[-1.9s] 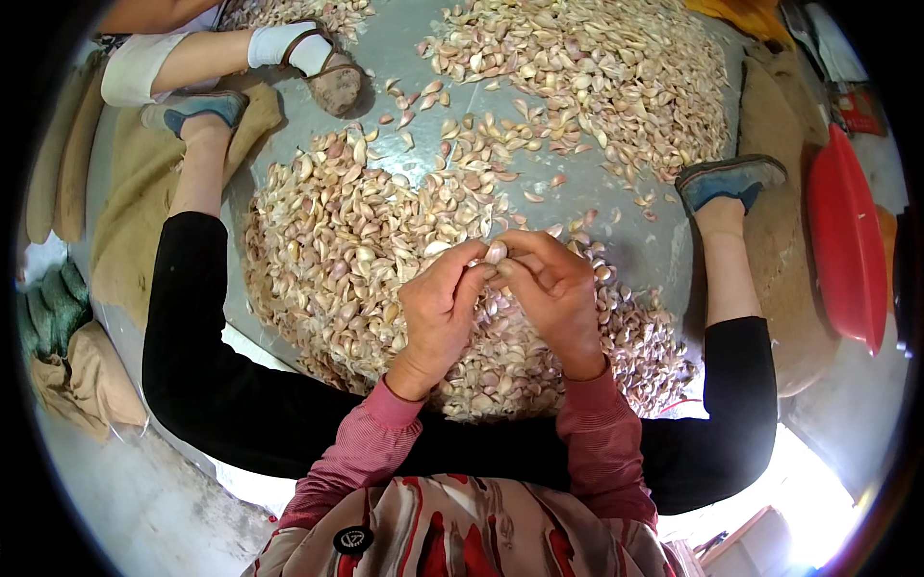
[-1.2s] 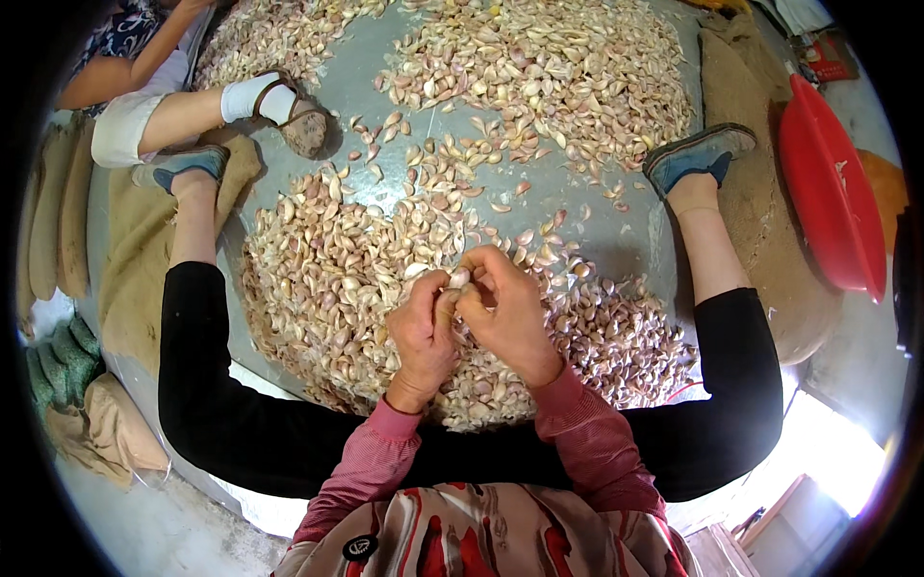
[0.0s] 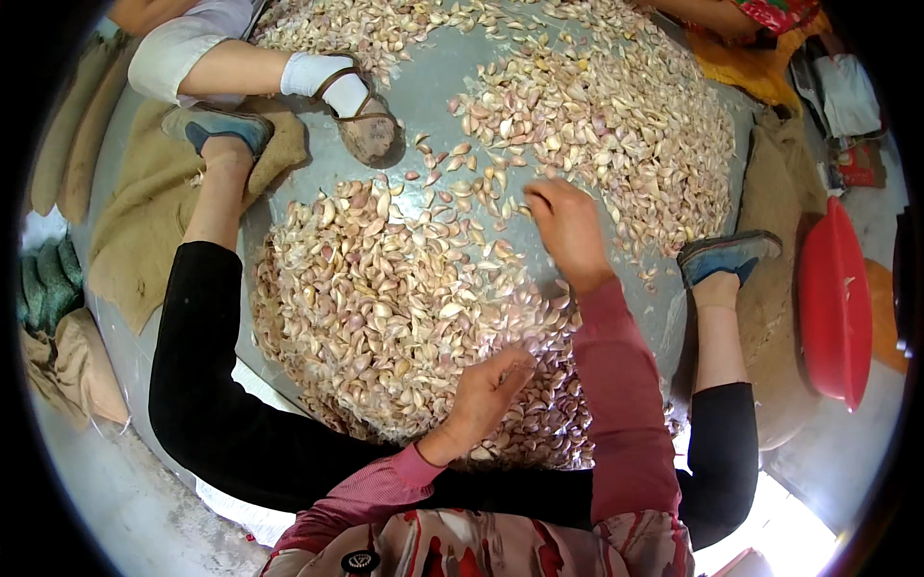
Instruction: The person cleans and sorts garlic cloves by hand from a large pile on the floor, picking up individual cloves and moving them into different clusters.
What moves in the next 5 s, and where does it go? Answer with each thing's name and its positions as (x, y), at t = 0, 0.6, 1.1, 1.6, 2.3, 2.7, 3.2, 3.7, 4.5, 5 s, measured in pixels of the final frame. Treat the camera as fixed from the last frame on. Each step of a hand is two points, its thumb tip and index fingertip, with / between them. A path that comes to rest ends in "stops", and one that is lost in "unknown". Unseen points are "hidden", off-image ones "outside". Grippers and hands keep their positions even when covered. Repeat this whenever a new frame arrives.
small pale garlic clove: hidden (478, 279) (490, 331) (491, 347) hidden hidden hidden hidden hidden hidden
left hand: (526, 374)/(529, 368) (473, 305)/(475, 303) (492, 340)/(484, 346) (486, 342)/(490, 363) (394, 326)/(412, 341) (427, 347)/(443, 363) (462, 342)/(473, 357) (477, 353)/(483, 367) (490, 366)/(504, 366) (464, 319)/(476, 323)
right hand: (530, 200)/(530, 193) (485, 280)/(478, 264) (498, 333)/(498, 326) (501, 341)/(499, 337) (469, 373)/(469, 359) (538, 334)/(545, 320) (519, 325)/(510, 308) (491, 148)/(494, 121) (552, 221)/(550, 206) (515, 243)/(497, 245)

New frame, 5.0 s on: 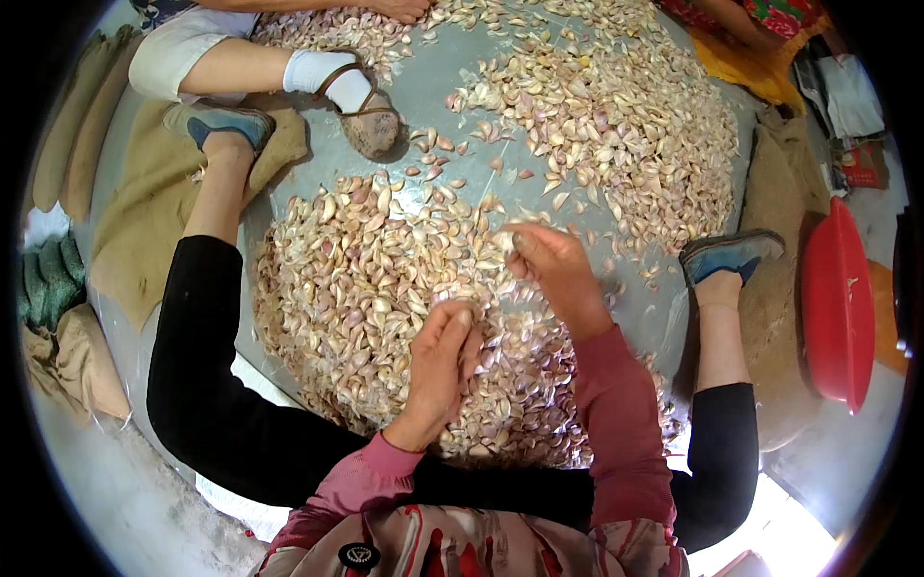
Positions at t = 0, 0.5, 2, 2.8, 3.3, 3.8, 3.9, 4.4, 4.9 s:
white garlic clove: (504, 241) (476, 320) hidden hidden hidden hidden hidden hidden hidden
left hand: (464, 313)/(476, 318) (464, 309)/(468, 321) (429, 309)/(448, 334) (491, 348)/(505, 340) (488, 344)/(496, 357) (492, 349)/(502, 370) (494, 354)/(502, 374) (500, 348)/(509, 371) (465, 304)/(466, 310)
right hand: (516, 237)/(498, 240) (480, 302)/(478, 304) (540, 171)/(553, 140) (517, 221)/(511, 197) (421, 296)/(411, 255) (509, 135)/(485, 120) (535, 149)/(515, 135) (477, 151)/(471, 138) (476, 285)/(471, 270)

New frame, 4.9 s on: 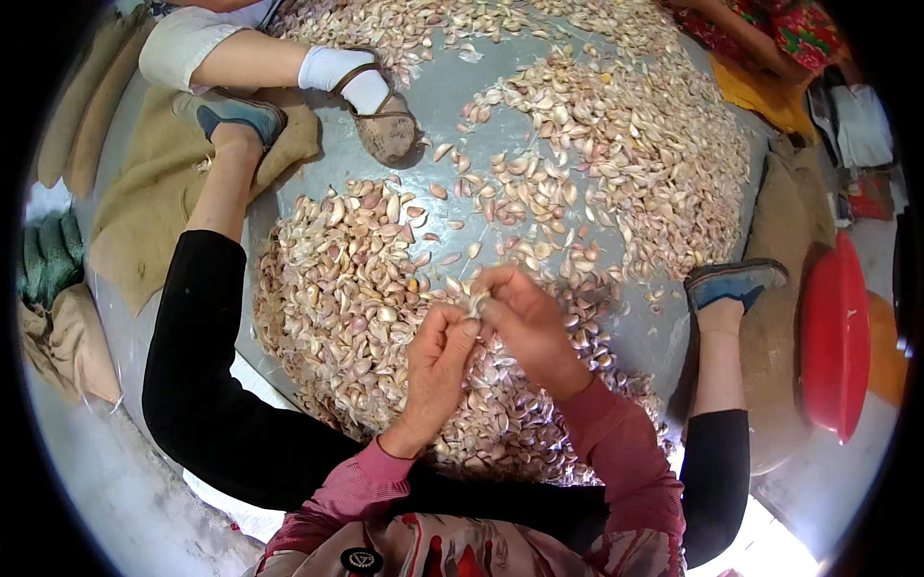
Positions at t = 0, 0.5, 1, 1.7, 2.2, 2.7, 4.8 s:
papery garlic clove: (478, 303) (485, 344) (477, 348) (466, 339) (479, 340) hidden hidden
left hand: (472, 321)/(472, 328) (486, 354)/(484, 361) (478, 353)/(481, 362) (452, 323)/(462, 342) (467, 340)/(467, 336) (430, 315)/(433, 302) (468, 337)/(479, 346)
right hand: (484, 303)/(480, 287) (492, 337)/(503, 337) (486, 347)/(498, 351) (477, 345)/(482, 337) (490, 323)/(477, 317) (520, 312)/(516, 304) (487, 222)/(483, 210)

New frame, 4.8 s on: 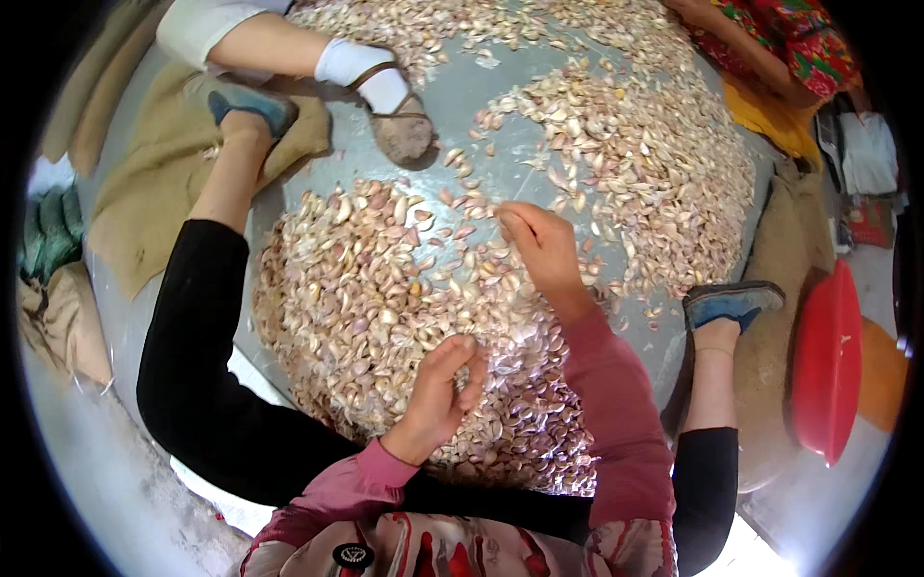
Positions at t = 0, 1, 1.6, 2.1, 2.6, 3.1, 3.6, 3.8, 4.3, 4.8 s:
pale garlic clove: hidden hidden hidden hidden hidden hidden (488, 336) (470, 354) (483, 373) hidden
left hand: (471, 344)/(482, 354) (439, 343)/(453, 354) (443, 342)/(457, 354) (469, 347)/(472, 351) (476, 372)/(478, 376) (485, 373)/(486, 380) (478, 346)/(485, 343) (455, 345)/(465, 344) (473, 364)/(482, 378) (459, 360)/(470, 378)
right hand: (498, 231)/(495, 218) (369, 246)/(349, 239) (527, 278)/(519, 261) (545, 254)/(542, 247) (473, 307)/(470, 288) (497, 196)/(497, 183) (501, 324)/(495, 324) (483, 356)/(478, 346) (492, 376)/(487, 364) (495, 358)/(499, 343)

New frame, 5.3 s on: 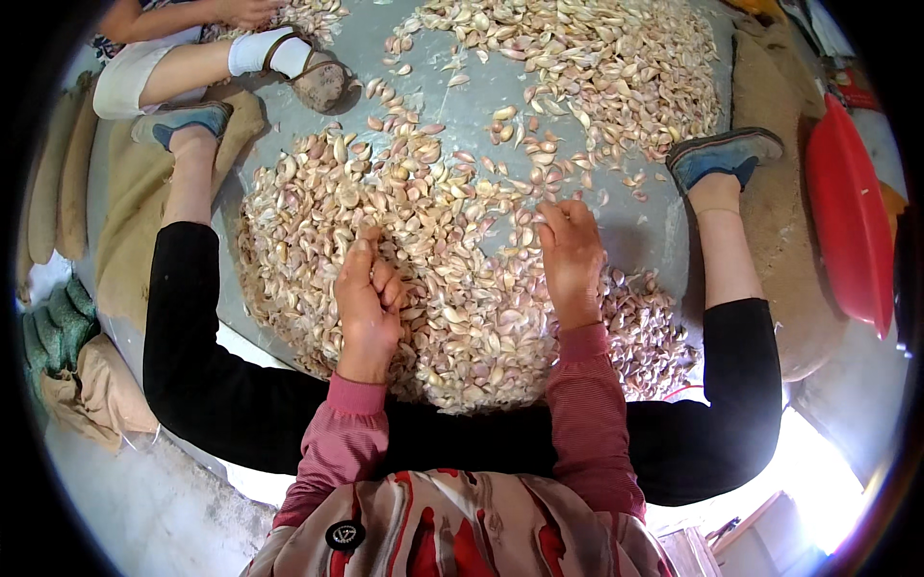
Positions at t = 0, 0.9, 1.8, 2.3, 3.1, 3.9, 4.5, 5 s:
left hand: (366, 241)/(386, 234) (538, 370)/(539, 367) (557, 418)/(556, 410) (556, 423)/(556, 419) (411, 283)/(448, 293) (503, 400)/(516, 390) (506, 343)/(517, 339) (505, 350)/(515, 343)
right hand: (546, 225)/(546, 207) (428, 281)/(408, 256) (426, 192)/(399, 185) (484, 298)/(466, 277) (454, 319)/(452, 300) (467, 210)/(457, 188) (456, 223)/(455, 207) (425, 230)/(410, 216)

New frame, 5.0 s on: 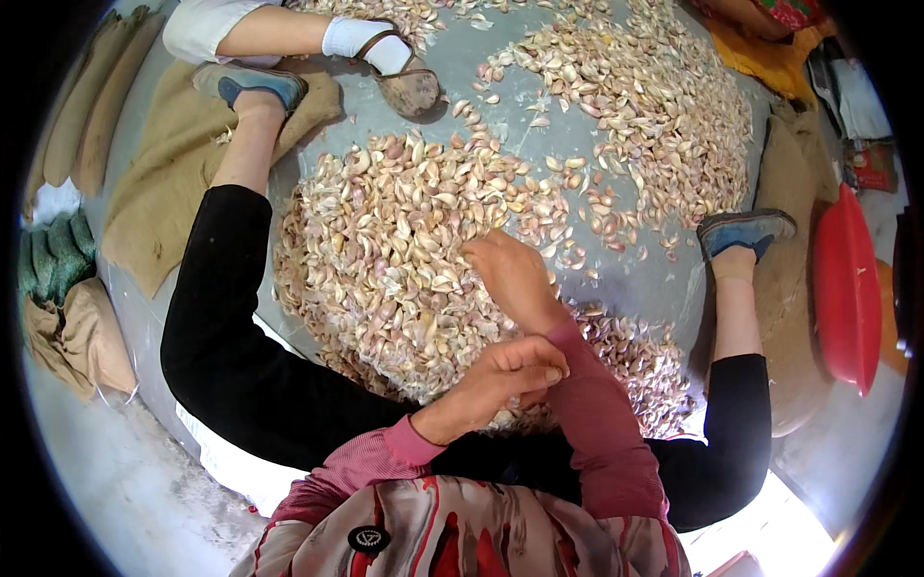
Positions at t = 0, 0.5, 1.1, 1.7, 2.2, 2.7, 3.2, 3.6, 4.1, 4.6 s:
cream garlic clove: hidden hidden (528, 318) (508, 310) (515, 315) (521, 321) (520, 318) (520, 329) stops
left hand: (555, 374)/(564, 370) (563, 392)/(571, 388) (517, 325)/(527, 329) (514, 322)/(526, 320) (515, 328)/(526, 328) (518, 329)/(521, 349) (502, 316)/(517, 346) (508, 324)/(526, 342) (495, 317)/(511, 348) (507, 325)/(517, 343)
right hand: (483, 253)/(471, 238) (514, 275)/(493, 253) (542, 317)/(527, 290) (525, 328)/(517, 299) (532, 318)/(522, 299) (531, 328)/(520, 310) (521, 329)/(523, 309) (521, 337)/(523, 320) (515, 341)/(518, 317) (517, 341)/(524, 325)

